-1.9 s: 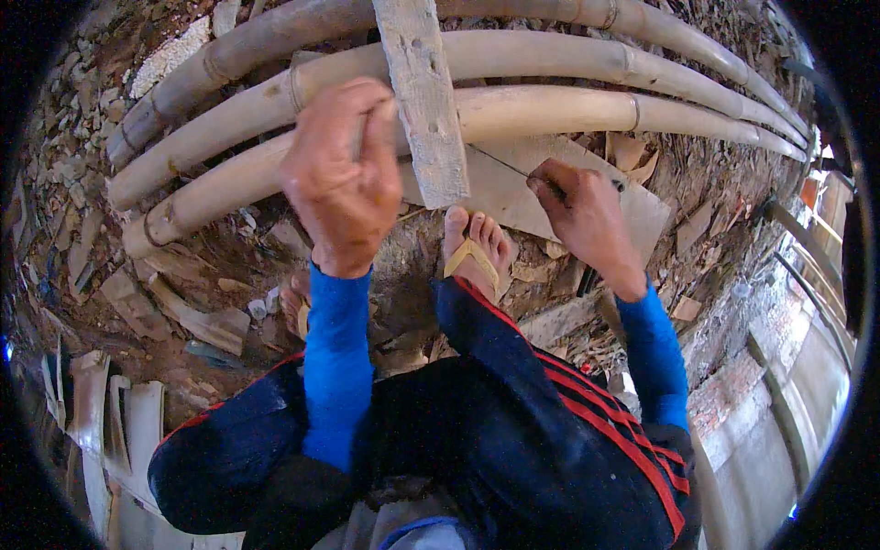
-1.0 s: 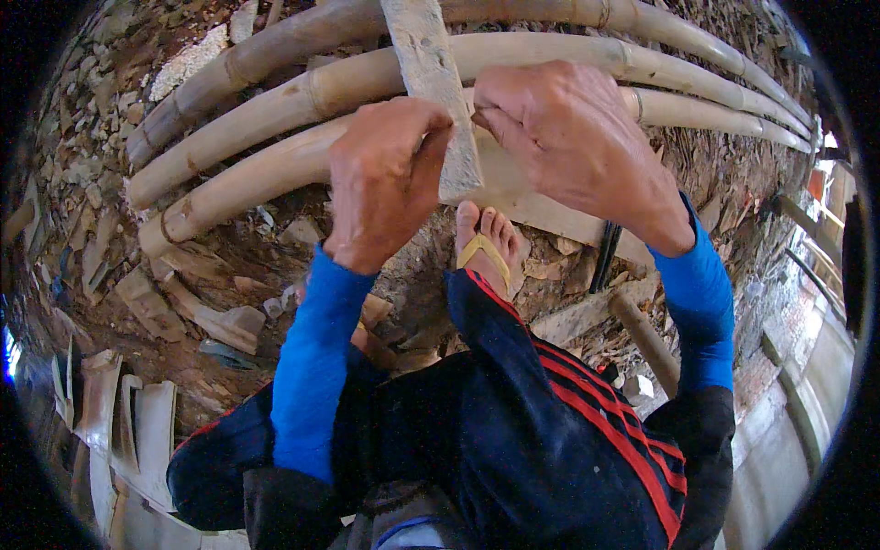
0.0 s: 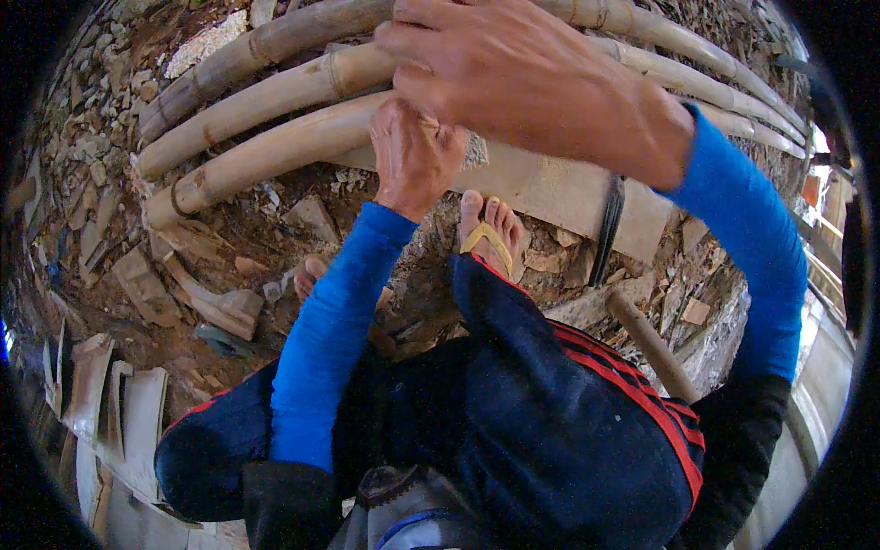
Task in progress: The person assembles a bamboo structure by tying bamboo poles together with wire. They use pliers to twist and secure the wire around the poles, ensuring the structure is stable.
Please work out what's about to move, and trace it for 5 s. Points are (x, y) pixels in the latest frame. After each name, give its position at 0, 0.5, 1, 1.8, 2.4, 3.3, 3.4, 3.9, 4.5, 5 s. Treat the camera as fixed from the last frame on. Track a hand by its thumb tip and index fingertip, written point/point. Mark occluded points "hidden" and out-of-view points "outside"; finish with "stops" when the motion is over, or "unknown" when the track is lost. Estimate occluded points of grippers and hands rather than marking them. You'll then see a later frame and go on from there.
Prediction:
thin black tie wire: (461, 87) (459, 87) (445, 100) (507, 61) (457, 102) (467, 109) (463, 109) (462, 118) (457, 114) (442, 124)
left hand: (456, 108)/(443, 105) (465, 90)/(452, 94) (429, 89)/(418, 95) (494, 62)/(473, 56) (500, 73)/(496, 62) (423, 121)/(420, 118) (428, 114)/(423, 109) (445, 100)/(451, 90) (427, 163)/(408, 151) (422, 141)/(428, 155)
right hand: (430, 88)/(431, 69) (490, 104)/(486, 89) (483, 95)/(480, 89) (451, 150)/(458, 128) (501, 156)/(484, 116) (509, 106)/(521, 106) (511, 129)/(523, 130) (440, 220)/(442, 166) (415, 208)/(406, 181) (419, 209)/(421, 193)

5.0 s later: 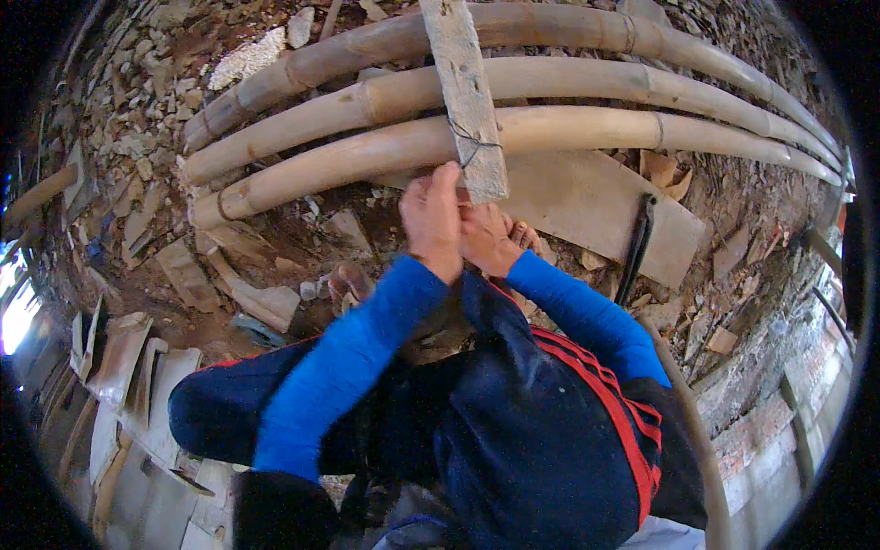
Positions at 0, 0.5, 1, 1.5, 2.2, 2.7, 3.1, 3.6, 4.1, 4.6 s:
thin black tie wire: (476, 144) (468, 148) (421, 147) (399, 146) (408, 164) (414, 193) (417, 203) (415, 208) (420, 188) (415, 204)
left hand: (452, 165)/(459, 177) (438, 133)/(467, 130) (427, 108)/(463, 120) (412, 95)/(453, 114) (417, 108)/(457, 127) (416, 128)/(456, 141) stops
right hand: (452, 223)/(455, 208) (421, 205)/(415, 184) (422, 210)/(432, 214) (477, 143)/(476, 145) (585, 100)/(572, 99) (571, 107)/(550, 104) (598, 117)/(572, 107) (618, 135)/(589, 116) (586, 161)/(564, 124) (589, 159)/(573, 144)

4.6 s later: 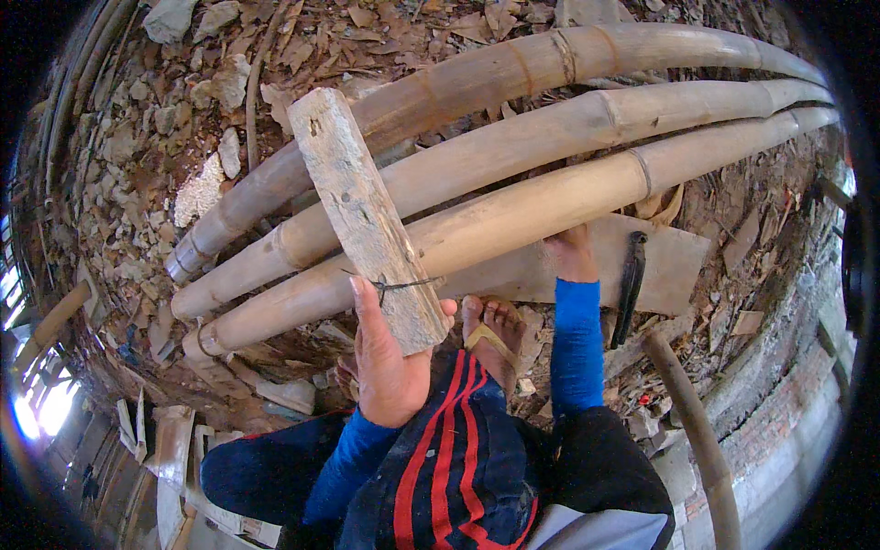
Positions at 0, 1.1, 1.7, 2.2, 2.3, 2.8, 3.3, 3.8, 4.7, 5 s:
thin black tie wire: (399, 285) (398, 288) (396, 282) (404, 282) (406, 282) (529, 183) (536, 192) (533, 194) (418, 260) (428, 257)
left hand: (349, 282)/(403, 265) (352, 290)/(404, 268) (351, 286)/(400, 263) (357, 282)/(403, 260) (362, 282)/(406, 259) (468, 251)/(476, 213) (524, 211)/(521, 175) (524, 208)/(520, 190) (448, 212)/(439, 195) (384, 231)/(383, 196)
right hand: (569, 196)/(551, 180) (585, 198)/(571, 184) (540, 189)/(520, 173) (569, 194)/(544, 170) (573, 193)/(541, 166) (565, 191)/(530, 163) (559, 188)/(526, 163) (548, 190)/(524, 167) (450, 210)/(452, 195) (460, 225)/(455, 215)

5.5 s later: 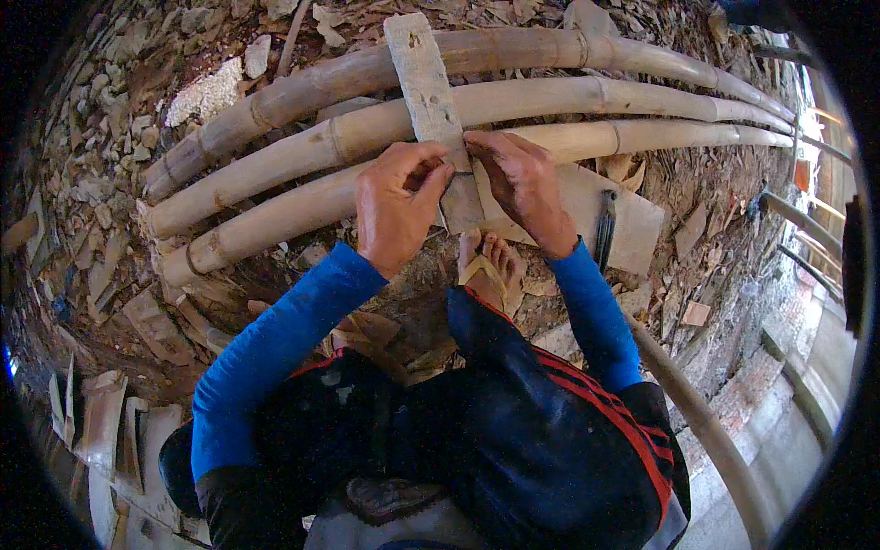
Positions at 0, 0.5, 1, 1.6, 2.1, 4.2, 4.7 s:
thin black tie wire: (461, 170) (460, 168) hidden hidden hidden hidden (427, 177)
left hand: (447, 167)/(440, 147) (446, 162)/(446, 153) (459, 162)/(462, 150) (479, 186)/(481, 161) (498, 168)/(485, 148) unknown
right hand: (481, 152)/(471, 136) (476, 164)/(477, 154) (482, 185)/(468, 158) (507, 178)/(489, 160) (525, 152)/(506, 144) (442, 182)/(421, 177) (457, 174)/(449, 164)

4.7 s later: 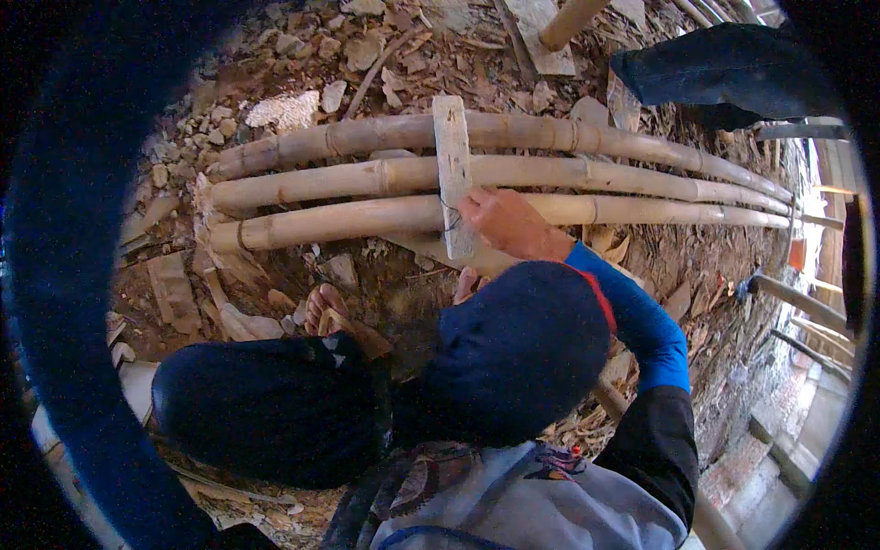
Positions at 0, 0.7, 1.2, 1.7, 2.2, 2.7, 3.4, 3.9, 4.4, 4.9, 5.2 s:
thin black tie wire: (452, 214) (481, 211) (484, 211) (479, 208) (473, 216) stops
left hand: outside (483, 222)/(489, 204) (474, 217)/(478, 208) (464, 205)/(469, 201) (481, 207)/(487, 202) (492, 194)/(487, 182) (464, 65)/(472, 111) (478, 90)/(505, 118) (492, 87)/(495, 118) (450, 85)/(456, 110) (451, 82)/(461, 96)
right hand: (475, 218)/(470, 209) (494, 214)/(498, 208) (493, 215)/(495, 203) (491, 218)/(490, 205) (485, 223)/(492, 207) (498, 250)/(474, 250) (515, 247)/(474, 241) (526, 247)/(492, 240) (520, 246)/(498, 231) (502, 235)/(466, 227) (492, 225)/(458, 226)

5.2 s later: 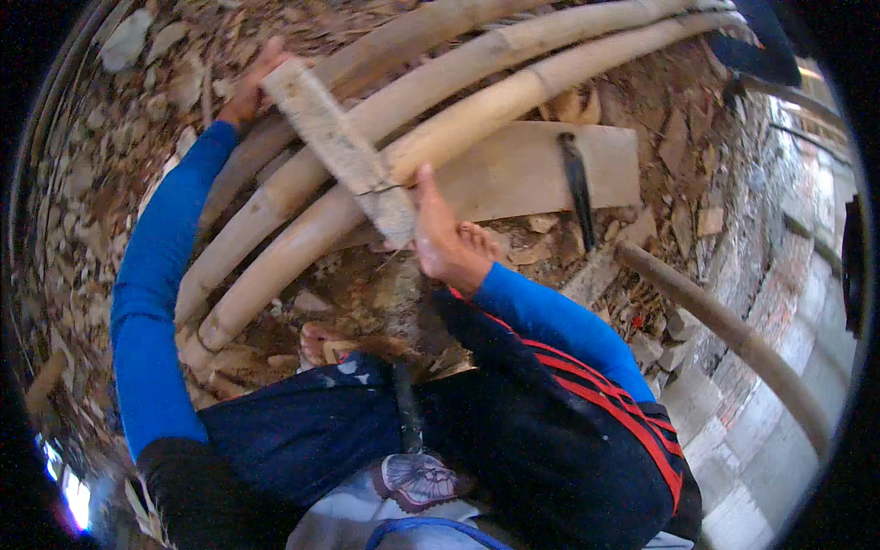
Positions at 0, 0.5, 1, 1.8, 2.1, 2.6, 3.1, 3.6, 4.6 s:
thin black tie wire: (382, 190) (382, 190) (382, 190) (382, 190) (382, 190) (382, 190) (382, 197) (405, 184) (430, 179)
black pliers: (576, 188) (571, 169) (564, 219) (517, 154) (495, 148) (464, 149) (452, 172) (484, 176) (503, 163)
left hand: (279, 56)/(302, 60) (272, 61)/(301, 68) (280, 81)/(303, 67) (323, 66)/(338, 56) (332, 65)/(345, 59) (335, 62)/(347, 59) (343, 56)/(354, 57) (323, 61)/(333, 66) (333, 61)/(340, 68)
right hand: (420, 171)/(387, 192) (565, 192)/(588, 185) (552, 231)/(559, 219) (572, 180)/(554, 164) (557, 165)/(519, 144) (517, 153)/(488, 130) (490, 153)/(482, 134) (525, 217)/(537, 187) (527, 185)/(547, 167)

